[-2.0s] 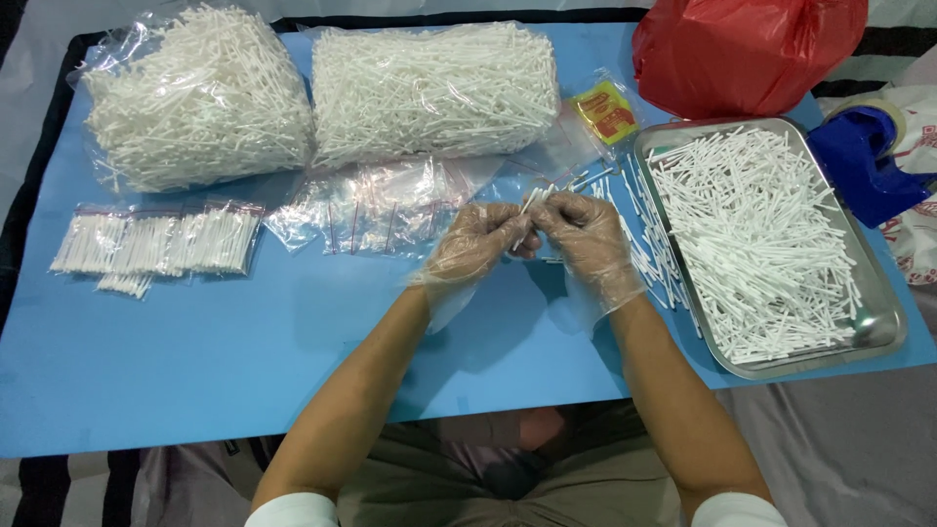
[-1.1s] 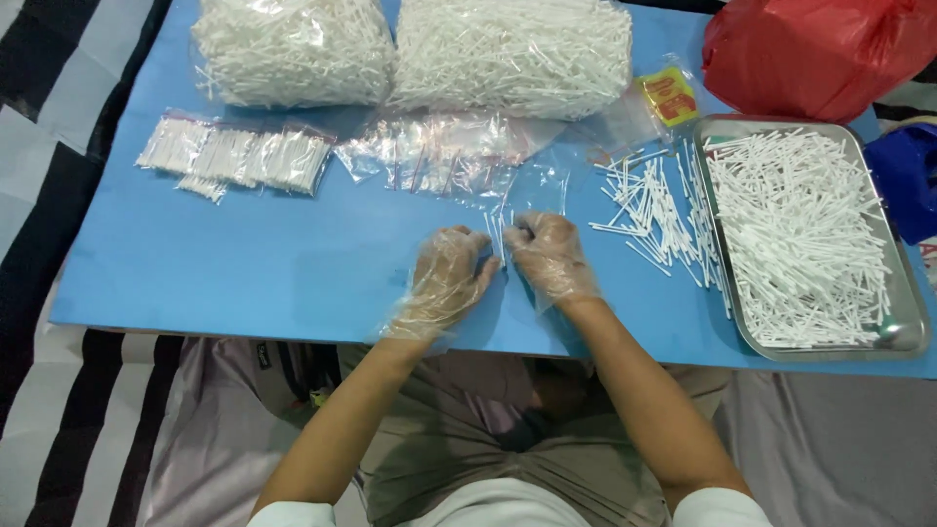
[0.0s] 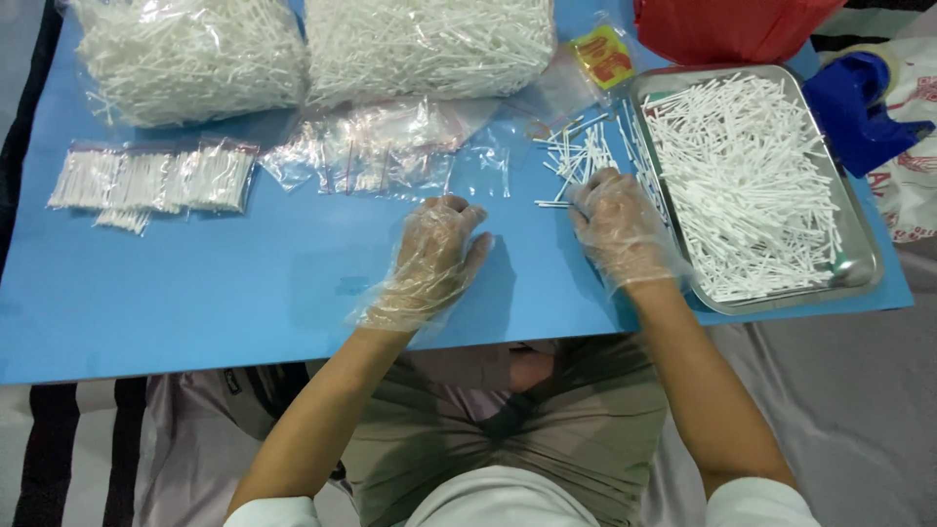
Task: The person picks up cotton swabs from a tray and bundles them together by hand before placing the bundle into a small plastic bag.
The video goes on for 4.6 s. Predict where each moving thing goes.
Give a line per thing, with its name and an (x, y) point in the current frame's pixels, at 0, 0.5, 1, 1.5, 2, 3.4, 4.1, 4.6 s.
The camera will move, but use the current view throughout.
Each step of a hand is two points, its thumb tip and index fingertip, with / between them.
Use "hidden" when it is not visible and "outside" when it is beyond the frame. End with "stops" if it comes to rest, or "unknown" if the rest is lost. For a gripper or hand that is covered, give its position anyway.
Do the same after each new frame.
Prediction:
small bundle of white cotton swabs: hidden (586, 187) (535, 207) (472, 181) (466, 183) (497, 180) (496, 176) (506, 178)
left hand: (486, 239)/(482, 219) (516, 215)/(520, 191) (514, 207)/(527, 198) (466, 199)/(478, 195) (459, 202)/(475, 200) (486, 197)/(501, 200) (498, 192)/(514, 185) (500, 196)/(513, 194)
right hand: (570, 213)/(583, 204) (581, 194)/(586, 189) (552, 206)/(550, 211) (492, 216)/(527, 211) (571, 207)/(569, 201) (532, 246)/(532, 255) (538, 188)/(547, 186) (533, 200)/(528, 192)

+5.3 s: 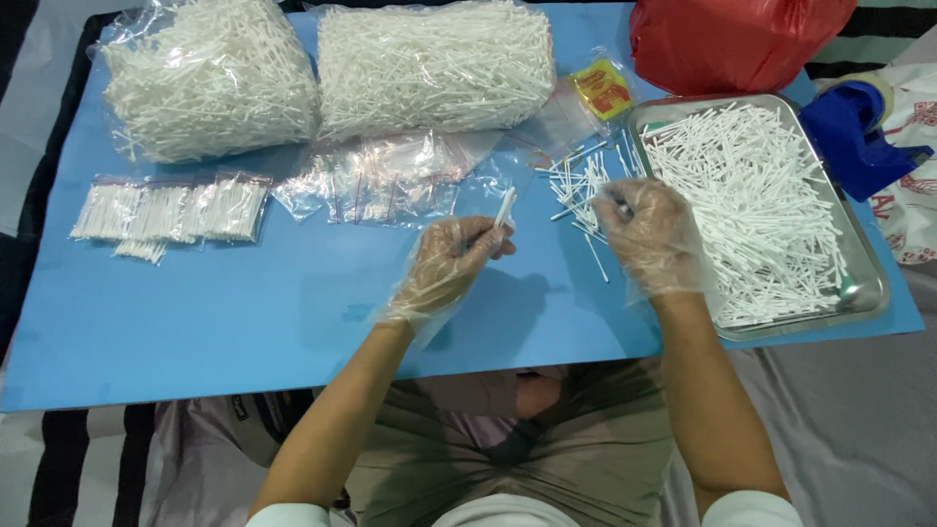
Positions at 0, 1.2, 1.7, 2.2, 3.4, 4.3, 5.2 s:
small bundle of white cotton swabs: (504, 211) (509, 174) (508, 183) (502, 171) (504, 172) (489, 161) (506, 171)
left hand: (504, 228)/(512, 233) (507, 193)/(516, 203) (511, 207)/(518, 214) (502, 192)/(510, 196) (503, 191)/(511, 199) (504, 176)/(512, 172) (511, 191)/(520, 195)
right hand: (603, 199)/(607, 193) (532, 182)/(538, 187) (511, 196)/(520, 199) (584, 176)/(587, 173) (589, 168)/(586, 158) (521, 182)/(519, 193) (533, 161)/(533, 140)

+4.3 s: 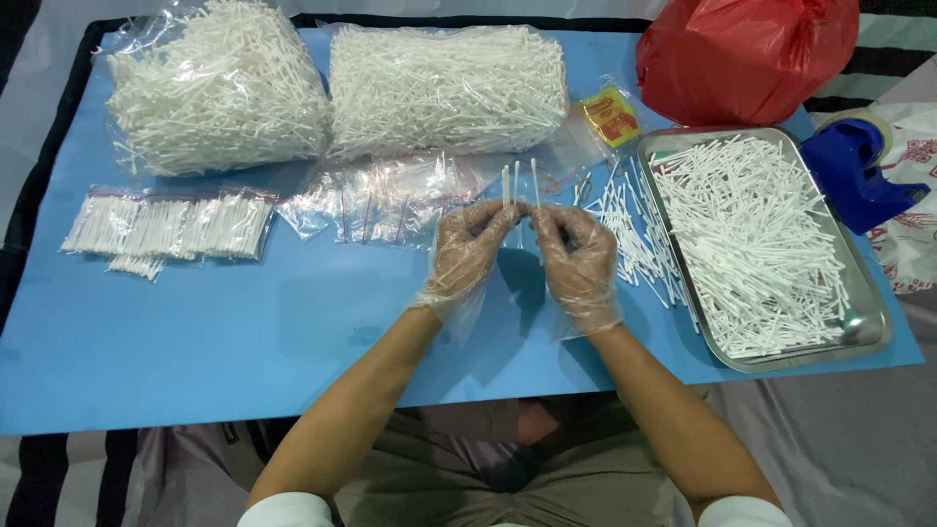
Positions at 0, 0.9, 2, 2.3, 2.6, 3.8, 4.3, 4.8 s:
small bundle of white cotton swabs: (509, 192) (524, 201) (510, 243) (486, 273) (474, 283) stops
left hand: (521, 206)/(528, 202) (525, 220)/(533, 223) (487, 246)/(488, 242) (439, 281)/(436, 276) (446, 290)/(444, 286) (454, 294)/(455, 296) (454, 293)/(454, 296) (459, 281)/(463, 282)
right hand: (536, 212)/(534, 222) (548, 192)/(549, 172) (500, 236)/(512, 260) (486, 266)/(492, 288) (489, 270)/(497, 293) (616, 229)/(605, 210) (591, 226)/(587, 228) (587, 221)/(599, 223)

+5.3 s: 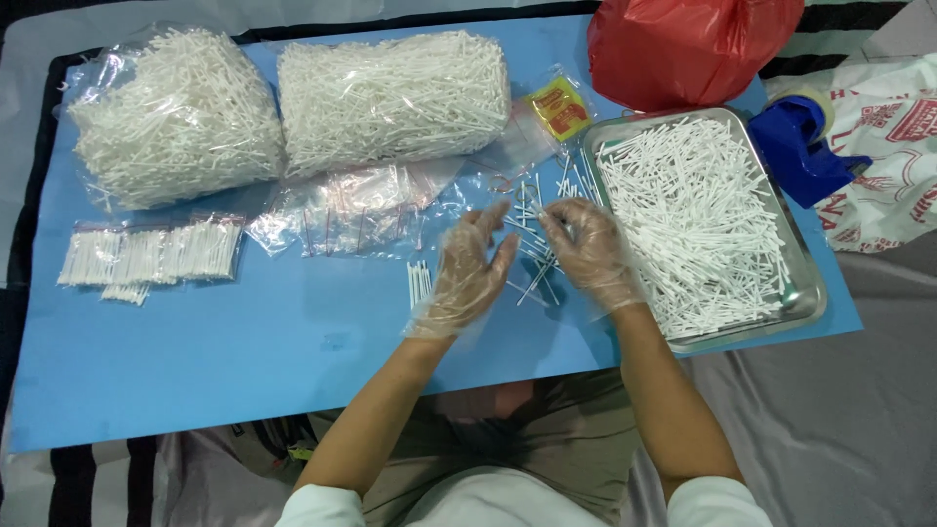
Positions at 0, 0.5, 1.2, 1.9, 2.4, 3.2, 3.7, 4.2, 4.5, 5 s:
small bundle of white cotton swabs: (533, 214) (516, 230) (497, 217) (494, 218) (496, 219) (465, 216) (466, 217) (479, 226) (467, 222) (470, 226)
left hand: (514, 231)/(508, 201) (508, 237)/(517, 216) (481, 230)/(495, 238) (483, 235)/(493, 234) (491, 243)/(500, 246) (472, 232)/(483, 233) (471, 235)/(483, 237) (491, 249)/(499, 250) (482, 241)/(489, 245) (475, 244)/(488, 248)
right hand: (544, 218)/(544, 220) (524, 234)/(521, 234) (553, 221)/(545, 219) (497, 230)/(501, 231) (489, 233)/(498, 238) (514, 322)/(521, 304) (508, 267)/(512, 263) (525, 217)/(527, 214) (524, 222)/(527, 219) (510, 221)/(507, 218)

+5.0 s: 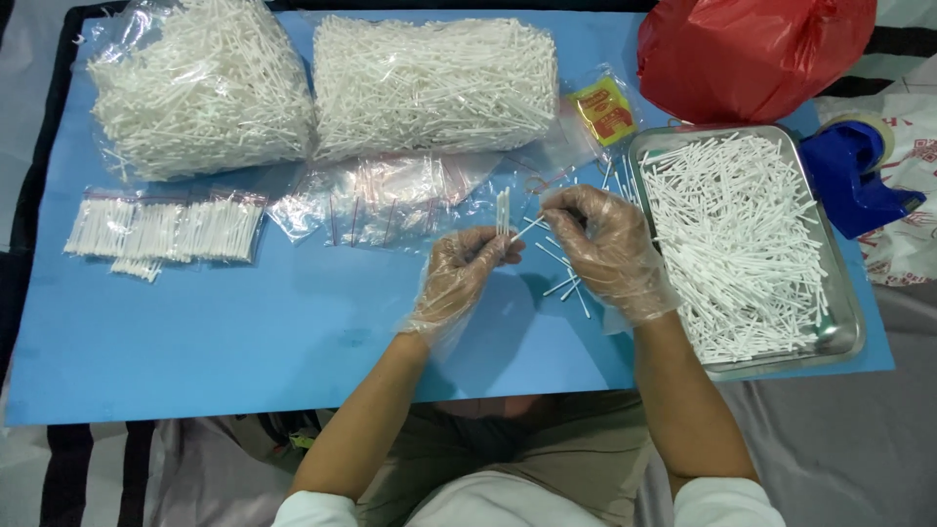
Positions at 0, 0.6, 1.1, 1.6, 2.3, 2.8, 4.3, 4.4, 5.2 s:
small bundle of white cotton swabs: (504, 217) (510, 221) (509, 219) (511, 226) (460, 283) (457, 307) stops
left hand: (508, 236)/(519, 240) (516, 246)/(523, 250) (515, 243)/(520, 247) (522, 246)/(525, 262) (423, 293)/(420, 286) (436, 307)/(433, 302) (453, 278)/(457, 272) (472, 269)/(474, 264) (520, 224)/(536, 228)
right hand: (548, 215)/(546, 212) (526, 207)/(540, 181) (516, 230)/(518, 234) (504, 235)/(509, 249) (466, 284)/(480, 298) (464, 295)/(473, 310) (575, 255)/(578, 257) (575, 254)/(579, 251) (596, 217)/(589, 216)

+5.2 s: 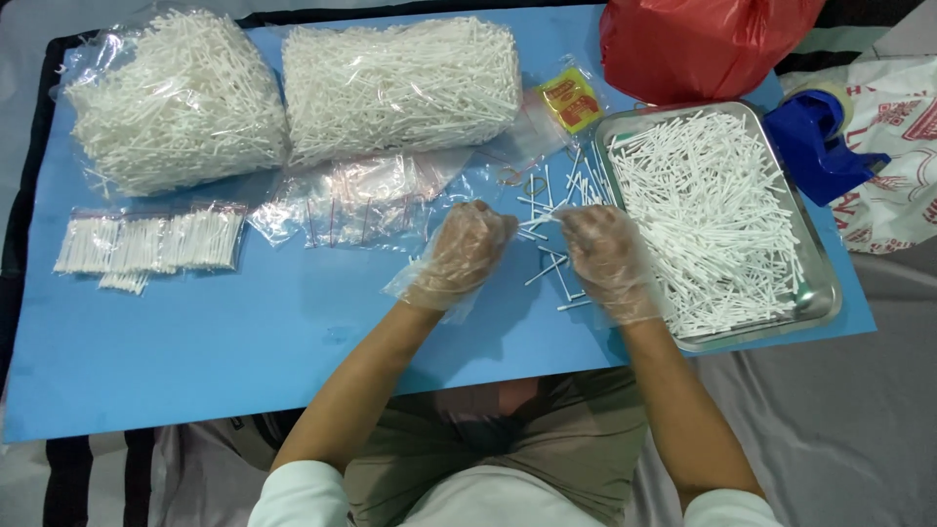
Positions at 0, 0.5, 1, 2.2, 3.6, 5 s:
small bundle of white cotton swabs: (539, 221) (517, 218) (515, 216) (486, 199) (470, 194) (481, 200)
left hand: (493, 224)/(509, 227) (512, 238)/(523, 239) (512, 232)/(524, 235) (480, 218)/(491, 218) (471, 214)/(484, 223) (479, 220)/(492, 224)
right hand: (561, 211)/(554, 210) (556, 225)/(552, 222) (525, 228)/(523, 235) (536, 250)/(535, 231) (517, 229)/(518, 235) (548, 213)/(549, 218)

